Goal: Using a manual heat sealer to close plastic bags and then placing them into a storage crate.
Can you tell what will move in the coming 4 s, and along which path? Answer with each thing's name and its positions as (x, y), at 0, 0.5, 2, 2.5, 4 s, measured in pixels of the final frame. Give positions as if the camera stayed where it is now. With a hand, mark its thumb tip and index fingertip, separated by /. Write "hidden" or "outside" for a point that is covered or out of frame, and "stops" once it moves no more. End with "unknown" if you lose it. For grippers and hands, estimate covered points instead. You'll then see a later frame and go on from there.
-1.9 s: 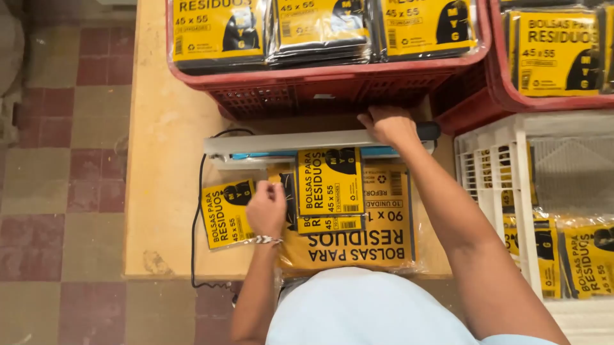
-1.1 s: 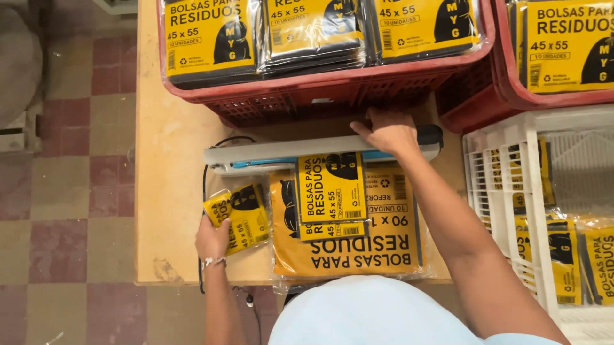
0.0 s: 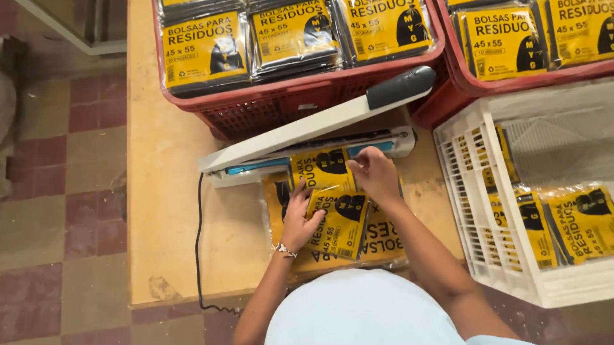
heat sealer arm with dark handle: (321, 123) (321, 123) (317, 138) (310, 144) (320, 129)
small yellow trash bag pack: (338, 223) (317, 204) (321, 182) (319, 184) (461, 162)
small yellow trash bag pack: (322, 172) (375, 176) (586, 222) stops
small yellow trash bag pack: (330, 221) (330, 221) (330, 221) (330, 221) (324, 195)
left hand: (325, 208)/(325, 195) (307, 207)/(304, 194) (291, 168)/(290, 178) (297, 185)/(296, 192) (339, 199)/(323, 185)
right hand: (347, 163)/(360, 161) (404, 175)/(406, 177) (360, 109)/(369, 107) (355, 106)/(365, 114) (500, 169)/(510, 154)

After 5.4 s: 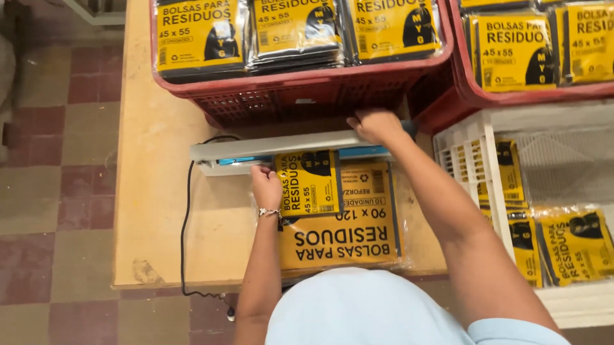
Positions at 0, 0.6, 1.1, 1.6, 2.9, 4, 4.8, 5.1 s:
heat sealer arm with dark handle: (302, 141) (302, 143) (303, 143) (313, 130) stops
small yellow trash bag pack: (307, 182) (306, 183) (306, 183) (313, 187) (527, 164) (572, 243) stops
left hand: (272, 173)/(268, 172) (289, 172)/(276, 170) (294, 180)/(285, 176) (298, 198)/(290, 184) (377, 189)/(381, 186) outside outside outside
right hand: (349, 120)/(360, 121) (341, 119)/(355, 124) (343, 117)/(351, 120) (357, 130)/(364, 122) (608, 178)/outside outside outside outside

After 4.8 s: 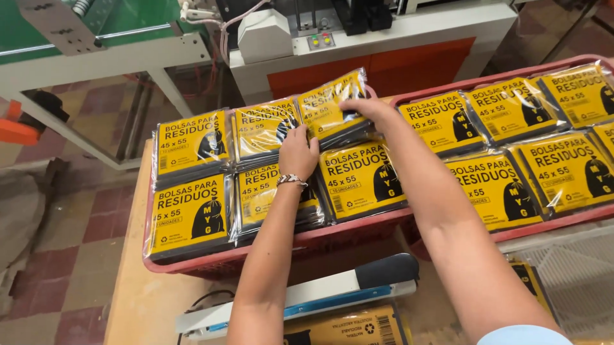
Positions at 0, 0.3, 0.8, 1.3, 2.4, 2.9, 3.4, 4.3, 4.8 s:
stack of yellow trash bag packs: (333, 107) (330, 101) (375, 118) outside outside stops
small yellow trash bag pack: (332, 103) (329, 97) (402, 89) outside outside outside outside outside outside
left hand: (316, 139)/(308, 128) (314, 137)/(308, 128) (261, 133)/(300, 128) outside outside outside (278, 323)/(278, 324) (274, 323)/(278, 328) outside
right hand: (329, 112)/(359, 88) (332, 119)/(359, 88) (408, 121)/(418, 93) outside outside outside (343, 303)/(345, 302) (318, 293)/(332, 304) outside

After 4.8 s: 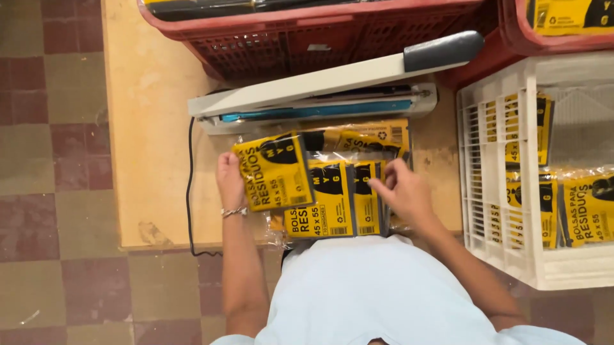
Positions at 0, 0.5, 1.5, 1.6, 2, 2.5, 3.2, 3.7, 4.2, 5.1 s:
heat sealer arm with dark handle: (336, 80) (336, 80) (336, 80) (336, 80) (336, 80) (337, 78) (317, 99) (318, 97) (316, 99) (331, 82)
small yellow trash bag pack: (274, 172) (231, 153) stops
small yellow trash bag pack: (321, 206) (251, 199) (229, 195) stops
small yellow trash bag pack: hidden (300, 191) (290, 184) (305, 168) (323, 145) (323, 141) (321, 145) (322, 146) stops
left hand: (235, 159)/(237, 160) (242, 186)/(227, 175) (275, 163)/(254, 161) (282, 153)/(265, 151) (292, 122)/(288, 129) (286, 116)/(290, 125) (286, 127)/(284, 134) (297, 140)/(290, 140) (298, 139)/(291, 138) (305, 151)/(302, 139)
right hand: (368, 184)/(386, 176) (297, 204)/(290, 184) (318, 156)/(318, 156) (338, 141)/(336, 139) (358, 114)/(360, 113) (345, 63)/(348, 76) (339, 87)/(354, 73) (338, 86)/(354, 72) (339, 88)/(354, 75) (374, 90)/(386, 87)

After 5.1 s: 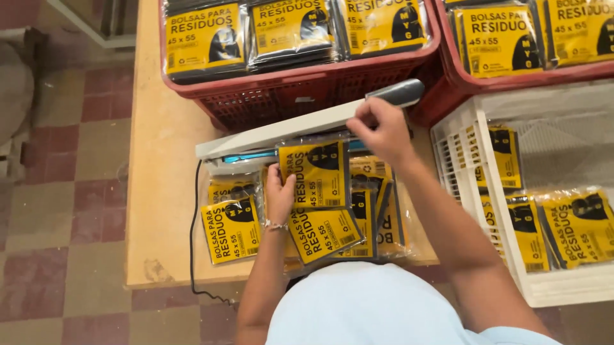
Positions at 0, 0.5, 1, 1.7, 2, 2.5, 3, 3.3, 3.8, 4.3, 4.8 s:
heat sealer arm with dark handle: (312, 123) (312, 123) (312, 123) (312, 123) (315, 119) (309, 133) (303, 140) (304, 142) (305, 141) (305, 136) (308, 120)
small yellow trash bag pack: (313, 174) (347, 192) (550, 143) (569, 204) (575, 225) stops
small yellow trash bag pack: (324, 233) (324, 233) (324, 233) (313, 207) (309, 182) (306, 175) (305, 178) (306, 177) (306, 177) (306, 176) (334, 181)
left hand: (295, 180)/(291, 170) (311, 173)/(313, 171) (285, 193)/(290, 193) (281, 184)/(282, 188) (274, 164)/(276, 165) (270, 163)/(272, 166) (273, 161)/(272, 162) (285, 171)/(275, 175) (288, 171)/(278, 174) (288, 174)/(284, 172) (315, 189)/(311, 183)
right hand: (344, 123)/(354, 120) (356, 185)/(355, 181) (612, 148)/outside (531, 91)/(531, 94) (359, 78)/(379, 76) (357, 99)/(371, 108) (351, 100)/(358, 101) (356, 105)/(363, 108) (357, 105)/(364, 109) (356, 105)/(361, 102) (357, 173)/(365, 143)

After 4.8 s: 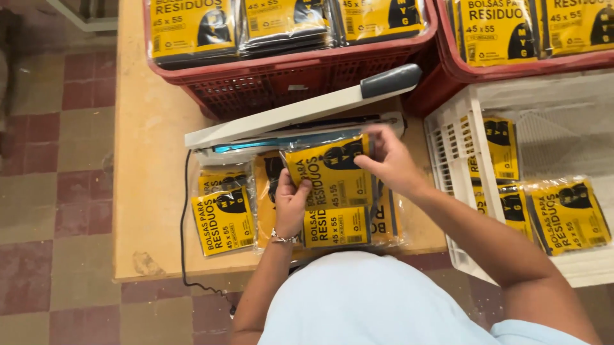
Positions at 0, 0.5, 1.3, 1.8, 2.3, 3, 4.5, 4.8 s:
heat sealer arm with dark handle: (305, 110) (305, 110) (310, 106) (298, 125) (299, 125) (298, 128) (312, 105) (312, 105)
small yellow trash bag pack: (330, 172) (569, 130) (563, 209) (563, 209) (563, 209) (563, 209) (563, 209) hidden
small yellow trash bag pack: (337, 224) (329, 213) (301, 173) (299, 173) (300, 174) (298, 171) (578, 120) (580, 202)
small yellow trash bag pack: hidden hidden (335, 212) (335, 212) (335, 212) (335, 212) (331, 204) (313, 195)
left hand: (311, 181)/(307, 175) (310, 193)/(301, 195) (267, 151)/(271, 156) (265, 151)/(264, 151) (274, 153)/(269, 159) (279, 157)/(273, 160) (312, 182)/(295, 180) (287, 170)/(287, 175)
right hand: (353, 164)/(361, 134) (608, 117)/outside (347, 74)/(365, 69) (350, 101)/(361, 102) (341, 96)/(353, 101) (337, 121)/(358, 106) (606, 123)/(610, 114) (544, 112)/(551, 108)

